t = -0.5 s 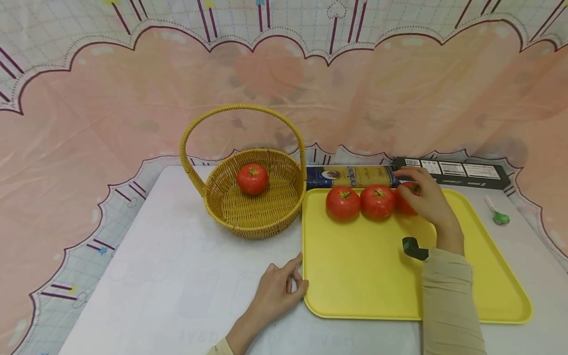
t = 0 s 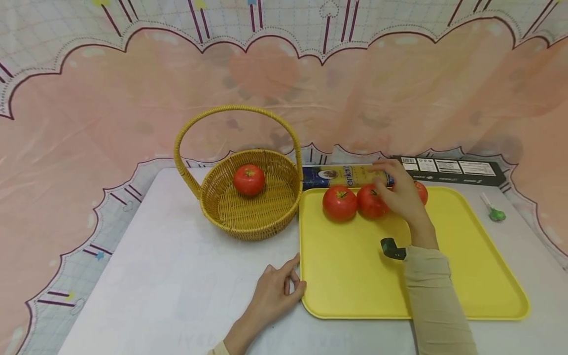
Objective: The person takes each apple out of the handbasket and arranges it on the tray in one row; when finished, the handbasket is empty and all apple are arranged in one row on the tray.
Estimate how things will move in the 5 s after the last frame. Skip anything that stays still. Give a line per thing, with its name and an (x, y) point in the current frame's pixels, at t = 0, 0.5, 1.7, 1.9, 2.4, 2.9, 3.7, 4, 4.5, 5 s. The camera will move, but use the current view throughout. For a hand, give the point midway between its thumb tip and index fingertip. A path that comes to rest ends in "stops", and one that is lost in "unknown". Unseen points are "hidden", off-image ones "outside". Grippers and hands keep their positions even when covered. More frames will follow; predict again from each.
red tomato-like apple: (248, 180) (248, 180) (248, 180) (248, 180) (248, 180) (246, 182) (254, 193) (256, 197) (260, 196) (267, 194)
right hand: (365, 176) (334, 182) (262, 195) (256, 195) (240, 192) (234, 191) (239, 199) (241, 201) (246, 199) (253, 197)

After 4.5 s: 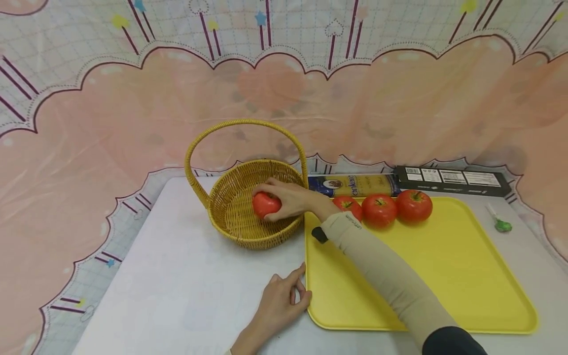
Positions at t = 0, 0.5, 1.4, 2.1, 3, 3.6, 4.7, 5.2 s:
red tomato-like apple: (267, 204) (274, 202) (290, 194) (306, 199) (342, 198) (369, 192) (399, 188) (414, 187)
right hand: (253, 207) (260, 205) (275, 194) (292, 198) (329, 195) (356, 187) (385, 181) (400, 180)

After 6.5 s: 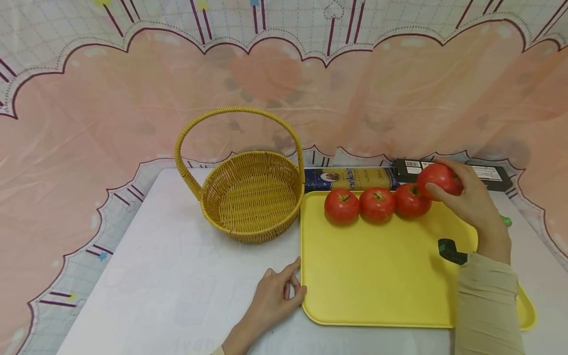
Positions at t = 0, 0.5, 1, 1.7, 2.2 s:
red tomato-like apple: (439, 182) (445, 184) (449, 185) (446, 189) (443, 194)
right hand: (427, 171) (432, 175) (434, 176) (429, 187) (426, 191)

